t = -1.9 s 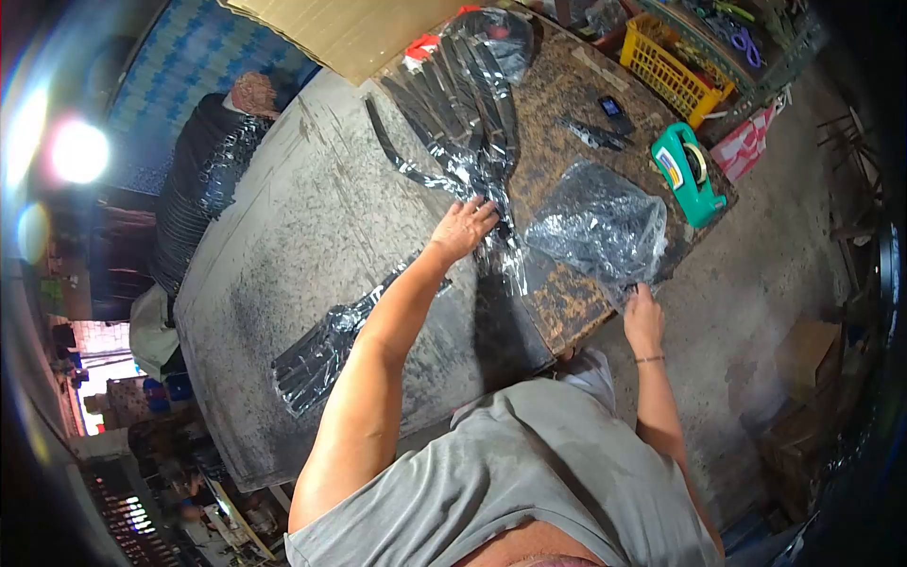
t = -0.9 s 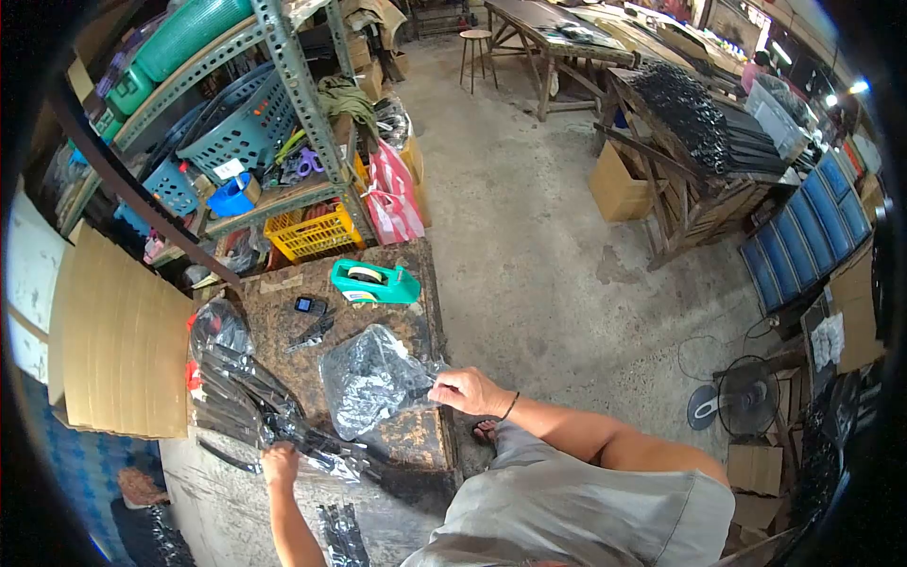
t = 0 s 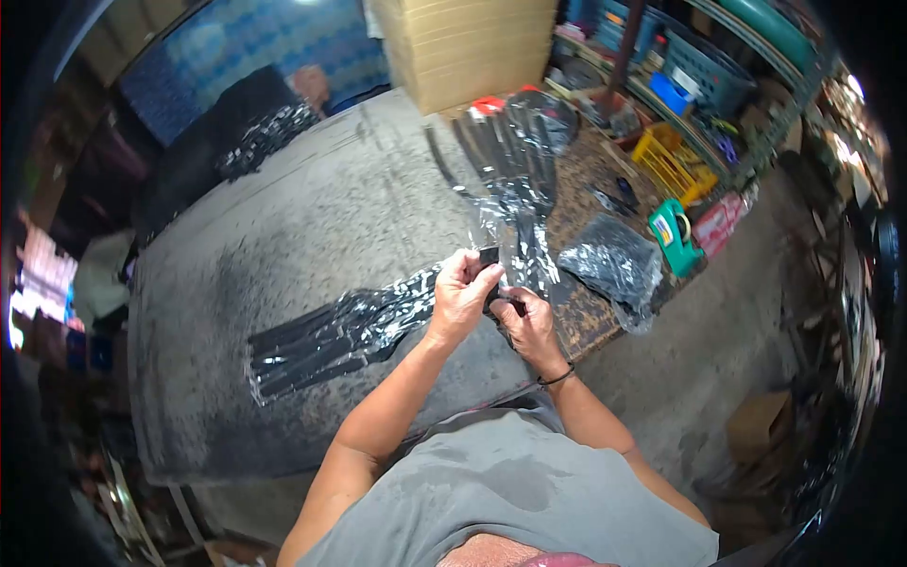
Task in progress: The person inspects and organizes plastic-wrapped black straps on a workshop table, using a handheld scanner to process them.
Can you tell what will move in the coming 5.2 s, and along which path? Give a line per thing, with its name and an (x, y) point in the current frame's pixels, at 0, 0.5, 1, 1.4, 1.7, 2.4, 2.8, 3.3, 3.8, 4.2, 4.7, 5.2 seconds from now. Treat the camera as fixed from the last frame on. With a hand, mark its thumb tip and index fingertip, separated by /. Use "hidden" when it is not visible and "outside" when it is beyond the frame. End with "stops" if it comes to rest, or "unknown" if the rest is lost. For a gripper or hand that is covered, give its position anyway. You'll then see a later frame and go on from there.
long black strap in clear plastic sleeve: (495, 291) (480, 292) (469, 294) (473, 296) (476, 310) (483, 339) (477, 335) (469, 328) (482, 327) (527, 362) (536, 366) (511, 344)
short black plastic strip: (514, 302) (502, 286) (492, 291) (495, 288) (498, 286) (509, 239) (501, 247) (504, 237) (525, 270) (540, 295) (557, 323) (553, 299)
left hand: (497, 267)/(483, 272) (476, 249)/(465, 247) (453, 238)/(456, 234) (459, 246)/(460, 241) (477, 274)/(480, 269) (491, 298)/(494, 295) (483, 316)/(485, 309) (487, 277)/(496, 273) (476, 265)/(473, 244) (544, 313)/(552, 309) (553, 345)/(553, 332) (540, 329)/(543, 294)
right hand: (494, 303)/(497, 294) (476, 293)/(478, 287) (474, 293)/(473, 303) (478, 291)/(474, 299) (480, 290)/(473, 292) (500, 245)/(495, 244) (484, 252)/(492, 252) (491, 238)/(495, 238) (531, 282)/(529, 270) (552, 316)/(561, 304) (574, 309)/(550, 348) (559, 283)/(550, 299)

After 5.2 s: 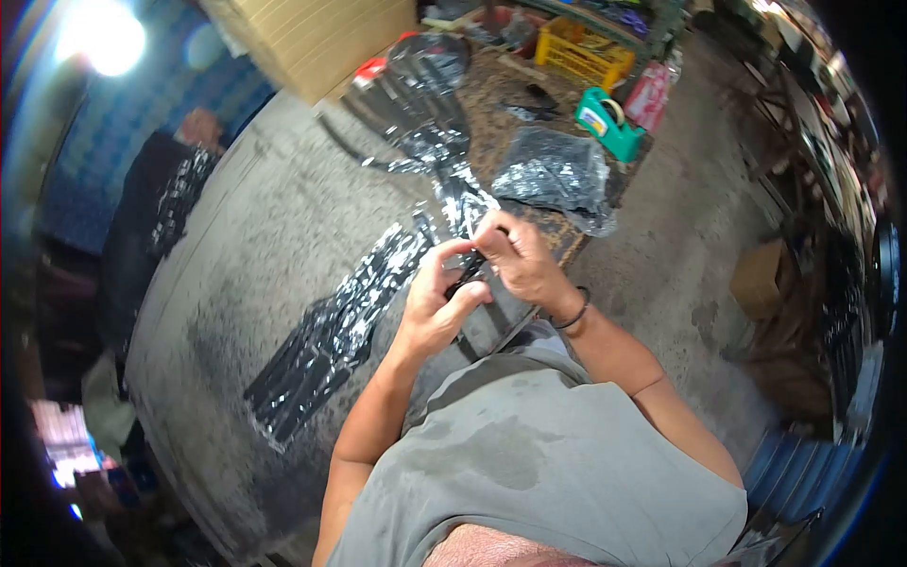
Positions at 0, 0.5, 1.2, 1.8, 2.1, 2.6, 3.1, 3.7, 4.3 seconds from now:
long black strap in clear plastic sleeve: (456, 315) (441, 314) (430, 320) (418, 332) (407, 337) (402, 346) (396, 338) (408, 326) (399, 314)
short black plastic strip: (482, 249) (451, 256) (457, 240) (454, 263) (448, 259) (427, 255) (424, 247) (409, 238) hidden
left hand: (483, 285)/(472, 246) (450, 282)/(452, 285) (454, 272)/(433, 251) (437, 276)/(422, 261) (444, 289)/(424, 284) (438, 285)/(405, 266) (429, 290)/(427, 286) (420, 256)/(430, 264) (420, 271)/(411, 245)
right hand: (479, 233)/(480, 249) (441, 249)/(440, 257) (443, 226)/(454, 249) (448, 254)/(445, 273) (439, 253)/(459, 274) (425, 232)/(445, 258) (413, 227)/(442, 243) (403, 221)/(415, 226) (422, 302)/(418, 270)

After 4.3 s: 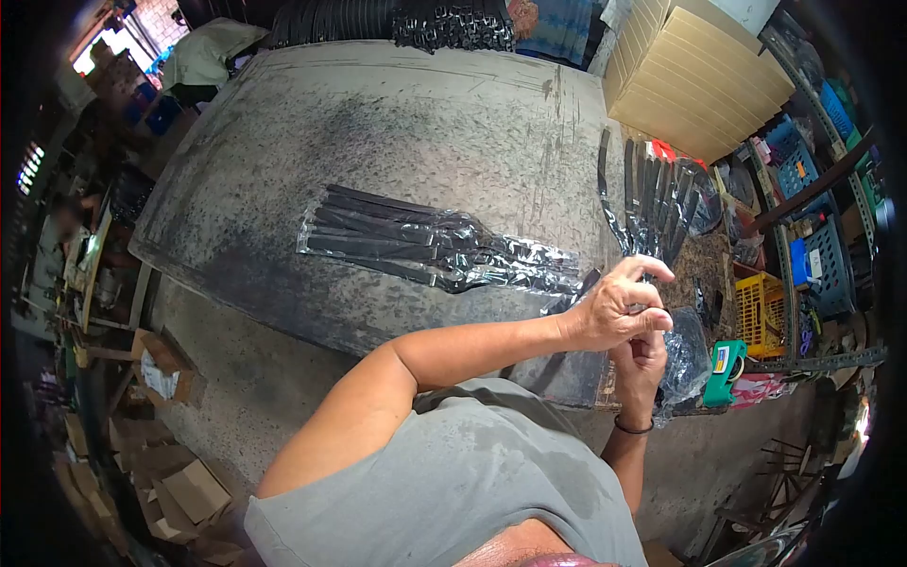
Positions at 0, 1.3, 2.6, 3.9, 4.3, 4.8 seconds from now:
long black strap in clear plastic sleeve: (595, 326) (646, 468) (500, 258) (441, 272) (437, 262) (437, 262)
left hand: (664, 332)/(663, 310) (587, 517)/(650, 490) (376, 268)/(384, 246) (477, 291)/(482, 259) (506, 282)/(517, 263) (523, 274)/(528, 266)

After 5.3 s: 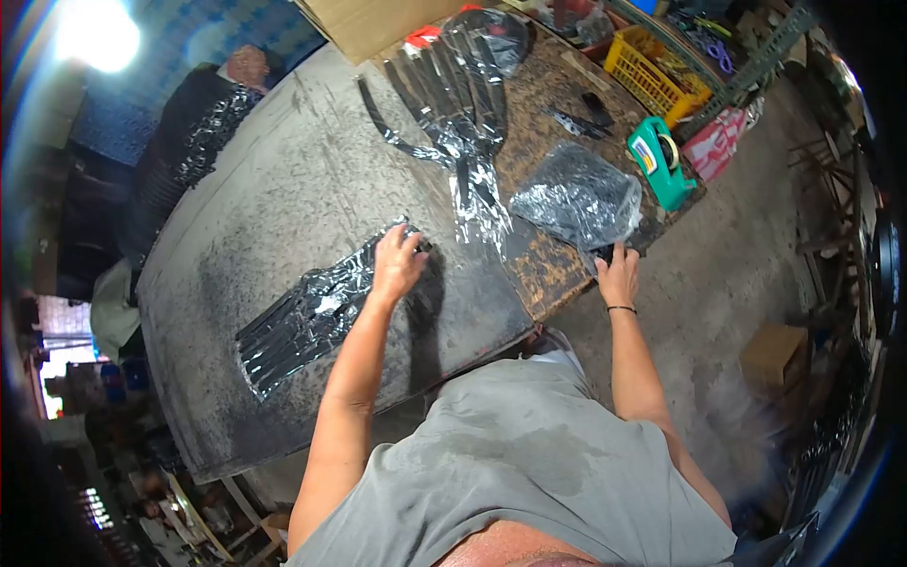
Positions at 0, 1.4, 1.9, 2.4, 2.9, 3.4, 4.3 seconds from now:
long black strap in clear plastic sleeve: hidden (368, 156) (366, 301) (321, 325) (349, 324) (345, 318) (345, 333)
short black plastic strip: hidden hidden (439, 281) (387, 293) (344, 303) (348, 302) (326, 296)
left hand: (423, 255)/(418, 235) (357, 152)/(352, 153) (345, 280)/(335, 286) (275, 297)/(278, 284) (321, 287)/(325, 276) (312, 283)/(321, 275) (350, 306)/(355, 300)
right hand: (607, 257)/(619, 239) (631, 271)/(628, 273) (439, 275)/(434, 262) (319, 319)/(321, 315) (336, 303)/(340, 307) (334, 301)/(338, 307) (323, 294)/(322, 278)

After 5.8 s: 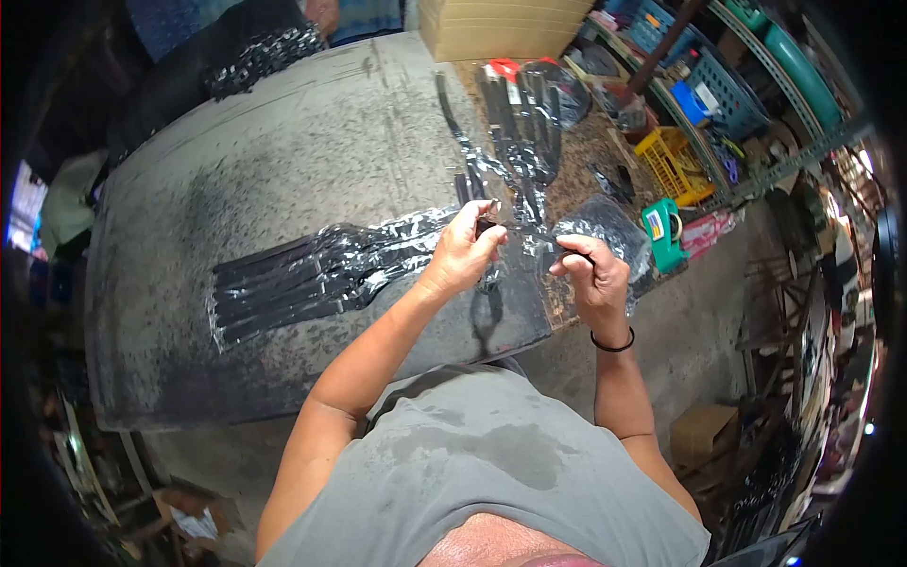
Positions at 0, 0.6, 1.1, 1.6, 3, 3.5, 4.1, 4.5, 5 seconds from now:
long black strap in clear plastic sleeve: (486, 276) (533, 268) (582, 320) (573, 356) (545, 331) (543, 328) (541, 320) (534, 308) (513, 308)
short black plastic strip: (570, 255) (579, 262) (612, 313) (619, 338) (581, 292) (570, 292) (572, 278) (574, 286) (579, 270)
left hand: (500, 231)/(495, 209) (544, 259)/(548, 238) (577, 298)/(574, 296) (590, 338)/(593, 335) (551, 298)/(554, 281) (546, 291)/(548, 278) (546, 287)/(547, 267) (546, 279)/(555, 268) (545, 270)/(556, 253)
right hand: (568, 251)/(562, 240) (581, 276)/(582, 266) (613, 313)/(598, 312) (624, 330)/(606, 341) (577, 296)/(574, 290) (568, 300)/(560, 297) (565, 289)/(564, 283) (577, 288)/(572, 294) (581, 261)/(573, 290)

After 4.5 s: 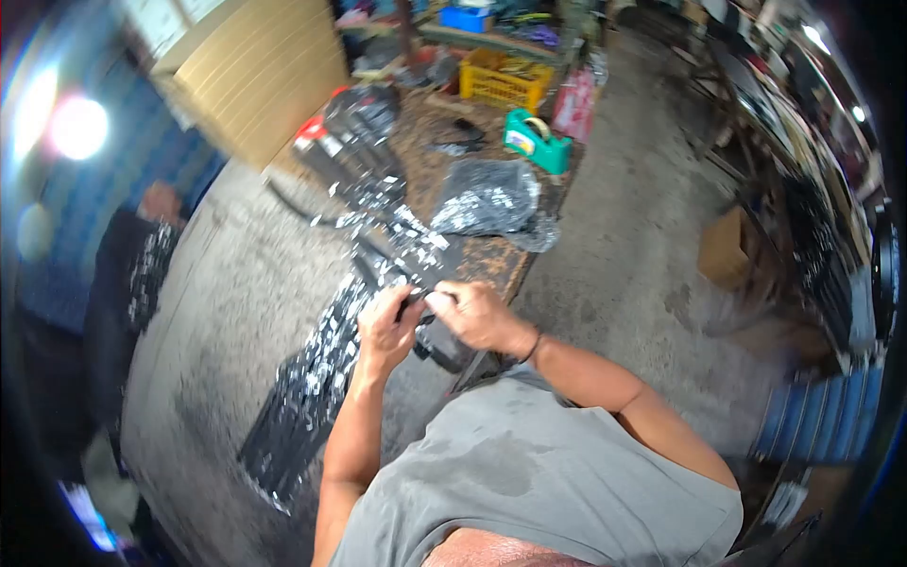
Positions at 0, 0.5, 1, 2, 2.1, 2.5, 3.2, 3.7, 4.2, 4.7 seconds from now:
long black strap in clear plastic sleeve: (418, 337) (401, 352) (393, 351) (396, 345) (400, 346) (408, 348) (412, 327) (418, 325) (406, 311) (410, 312)
short black plastic strip: (432, 295) (422, 281) (400, 283) (417, 255) (399, 272) (398, 282) (416, 258) (469, 129) hidden hidden
left hand: (415, 303)/(412, 290) (402, 302)/(401, 279) (373, 291)/(393, 292) (378, 295)/(374, 275) (384, 296)/(378, 276) (393, 290)/(384, 272) (377, 291)/(376, 280) (357, 299)/(358, 299) (334, 280)/(339, 277) (335, 289)/(339, 286)
right hand: (432, 297)/(440, 300) (415, 274)/(434, 299) (392, 262)/(412, 292) (403, 259)/(409, 255) (392, 287)/(396, 265) (401, 283)/(401, 278) (412, 251)/(416, 260) (472, 131)/(471, 118) (534, 223)/(539, 224) (550, 226)/(552, 226)

